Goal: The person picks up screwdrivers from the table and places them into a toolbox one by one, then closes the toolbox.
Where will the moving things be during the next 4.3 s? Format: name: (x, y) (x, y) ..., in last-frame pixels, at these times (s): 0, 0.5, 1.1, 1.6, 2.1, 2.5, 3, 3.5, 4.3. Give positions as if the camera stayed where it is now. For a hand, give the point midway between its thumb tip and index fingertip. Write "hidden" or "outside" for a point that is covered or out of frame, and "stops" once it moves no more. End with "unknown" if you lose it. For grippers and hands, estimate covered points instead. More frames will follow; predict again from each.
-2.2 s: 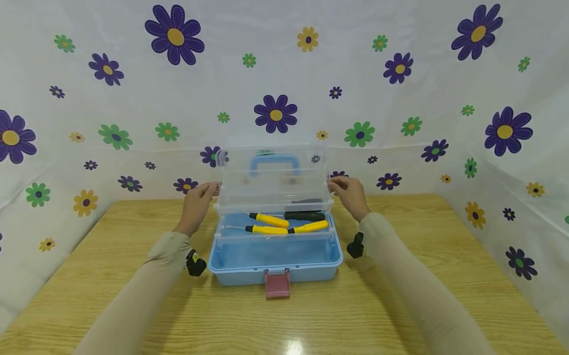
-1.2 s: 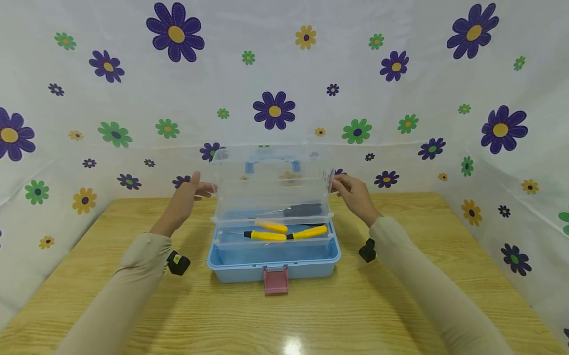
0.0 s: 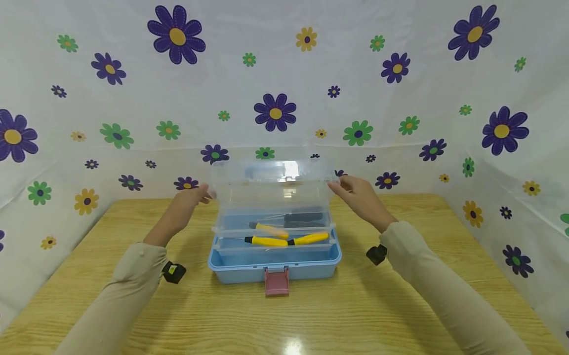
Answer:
left hand: (207, 190) (207, 195) (209, 203) (208, 209) (213, 217) (212, 218) (213, 220) (213, 225) (215, 236)
right hand: (318, 187) (319, 187) (321, 195) (317, 205) (316, 211) (317, 214) (317, 214) (318, 219) (318, 228)

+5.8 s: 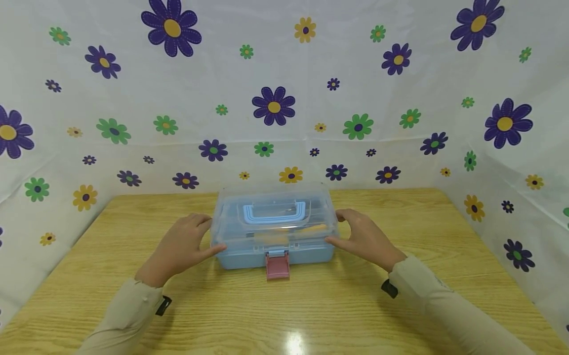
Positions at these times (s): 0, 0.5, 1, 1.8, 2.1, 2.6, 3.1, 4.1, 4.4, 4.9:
left hand: (216, 232) (218, 224) (224, 222) (272, 262) (276, 270) (276, 267) (273, 268) (277, 269) (280, 261) (278, 246)
right hand: (318, 224) (320, 223) (321, 219) (299, 220) stops

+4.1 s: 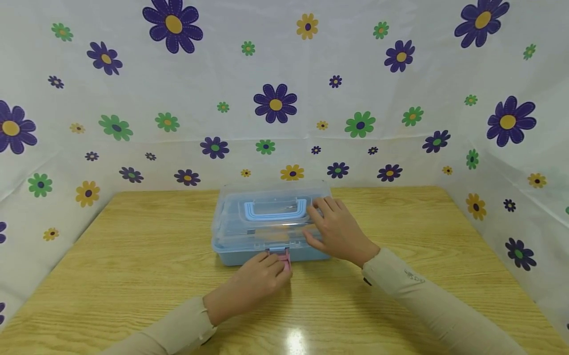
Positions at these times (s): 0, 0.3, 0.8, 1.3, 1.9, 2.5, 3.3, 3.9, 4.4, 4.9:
left hand: (278, 266) (280, 258) (279, 243) (273, 234) (273, 241) (273, 241) (274, 242) (275, 245) (274, 241) (277, 247)

